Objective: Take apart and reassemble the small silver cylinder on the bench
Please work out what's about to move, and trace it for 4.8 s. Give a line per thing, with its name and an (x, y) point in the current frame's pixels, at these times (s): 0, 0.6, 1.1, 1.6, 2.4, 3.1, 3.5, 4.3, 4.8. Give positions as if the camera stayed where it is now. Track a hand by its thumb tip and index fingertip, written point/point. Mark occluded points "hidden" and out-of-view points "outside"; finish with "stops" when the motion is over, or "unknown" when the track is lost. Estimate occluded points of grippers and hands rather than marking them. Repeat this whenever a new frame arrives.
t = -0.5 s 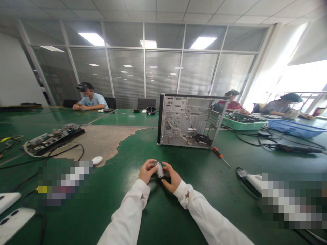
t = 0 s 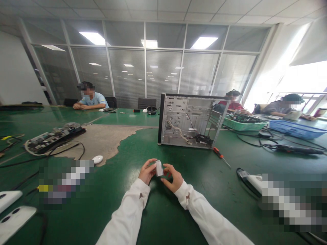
small silver cylinder: (159, 168) (160, 169) (161, 171) (165, 171) (171, 164) (165, 164) (165, 167) stops
left hand: (157, 165)/(156, 160) (157, 166)/(158, 160) (159, 166)/(160, 163) (158, 164)/(165, 169) (159, 164)/(166, 168) (155, 164)/(157, 159) (157, 165)/(159, 159) (161, 169)/(163, 165) (166, 176)/(164, 164)
right hand: (164, 181)/(164, 166) (165, 179)/(164, 166) (165, 179)/(162, 170) (167, 175)/(166, 167) (172, 164)/(175, 161) (167, 170)/(170, 166) (163, 174)/(167, 170) (162, 177)/(166, 171) (169, 172)/(166, 163)

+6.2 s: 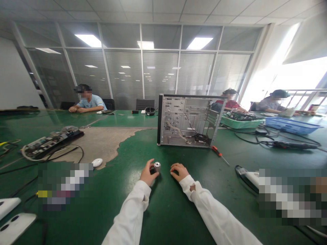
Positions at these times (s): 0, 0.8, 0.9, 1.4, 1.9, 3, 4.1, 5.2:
small silver cylinder: (157, 168) (157, 169) (157, 169) (157, 169) (165, 178) hidden hidden (216, 178)
left hand: (157, 174)/(156, 160) (151, 175)/(156, 168) (150, 175)/(156, 168) (150, 175)/(155, 168) (153, 178)/(160, 179) (155, 175)/(161, 174) (155, 174)/(161, 174) (155, 173)/(160, 171)
right hand: (173, 174)/(171, 173) (182, 172)/(177, 168) (182, 172)/(177, 168) (183, 172)/(177, 168) (163, 185)/(162, 171) (215, 200)/(212, 185) unknown

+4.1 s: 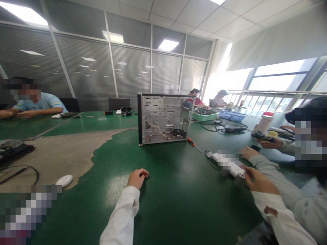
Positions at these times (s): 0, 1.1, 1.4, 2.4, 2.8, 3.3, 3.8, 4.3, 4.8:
small silver cylinder: hidden (194, 166) (143, 170) (141, 171) (141, 171) (143, 170) (143, 174) (145, 178) (148, 171)
left hand: (142, 176)/(148, 175) (142, 176)/(147, 172) (138, 174)/(140, 166) (144, 176)/(143, 165) (146, 174)/(143, 166) (143, 168)/(139, 164) (142, 169)/(142, 166) (144, 170)/(145, 169) (143, 170)/(144, 173)

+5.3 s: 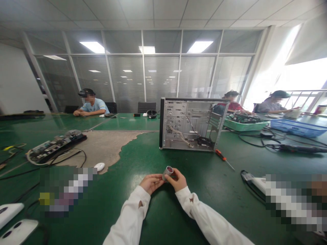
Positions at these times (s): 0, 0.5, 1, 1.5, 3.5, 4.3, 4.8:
small silver cylinder: (168, 174) (167, 174) (158, 184) (157, 181) (240, 177) (245, 180) (243, 183)
left hand: (160, 182)/(163, 176) (160, 177)/(162, 174) (159, 171)/(162, 177) (158, 169)/(158, 169) stops
right hand: (166, 176)/(168, 170) (166, 177)/(168, 170) (163, 188)/(156, 178) (165, 179)/(165, 170) (237, 179)/(242, 176) (245, 186)/(250, 182) (249, 192)/(246, 188)

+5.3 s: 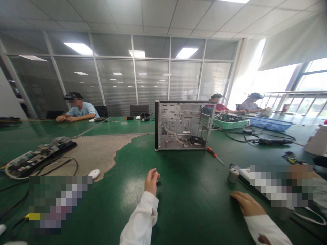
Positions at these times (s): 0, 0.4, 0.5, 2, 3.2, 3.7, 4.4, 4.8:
small silver cylinder: (233, 176) (233, 176) (233, 176) (232, 174) (161, 177) (161, 176) (161, 175) (160, 173)
left hand: (157, 173)/(157, 171) (157, 173)/(156, 170) (157, 173)/(156, 171) (157, 172)/(157, 170) (154, 172)/(152, 169) (162, 178)/(158, 166) (163, 179)/(160, 169) (160, 174)/(154, 168)
right hand: (242, 202)/(229, 197) (237, 168)/(236, 164) (235, 167)/(234, 165) (234, 169)/(236, 167) (171, 184)/(166, 168) (172, 183)/(166, 170) (170, 183)/(165, 171) (169, 183)/(165, 171)

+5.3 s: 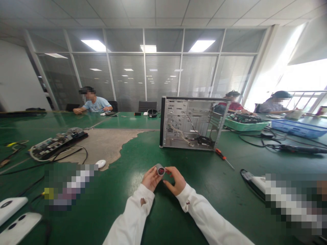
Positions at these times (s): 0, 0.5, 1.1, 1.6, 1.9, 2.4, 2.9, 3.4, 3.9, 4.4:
small silver cylinder: (160, 170) (162, 173) (163, 173) (159, 169) (159, 168) (163, 171) (165, 172) (168, 173) (165, 174) (166, 176)
left hand: (157, 168)/(157, 166) (159, 170)/(163, 170) (161, 171)/(164, 170) (155, 166)/(164, 168) (154, 165)/(165, 170) (163, 169)/(161, 169) (166, 180)/(164, 165) (166, 183)/(169, 166) (166, 182)/(162, 166) (167, 182)/(167, 173)
right hand: (167, 182)/(165, 169) (167, 181)/(166, 169) (167, 180)/(165, 169) (170, 175)/(170, 165) (171, 172)/(171, 165) (169, 174)/(168, 169) (167, 179)/(166, 170) (167, 179)/(167, 171) (170, 176)/(167, 170) (168, 173)/(166, 172)

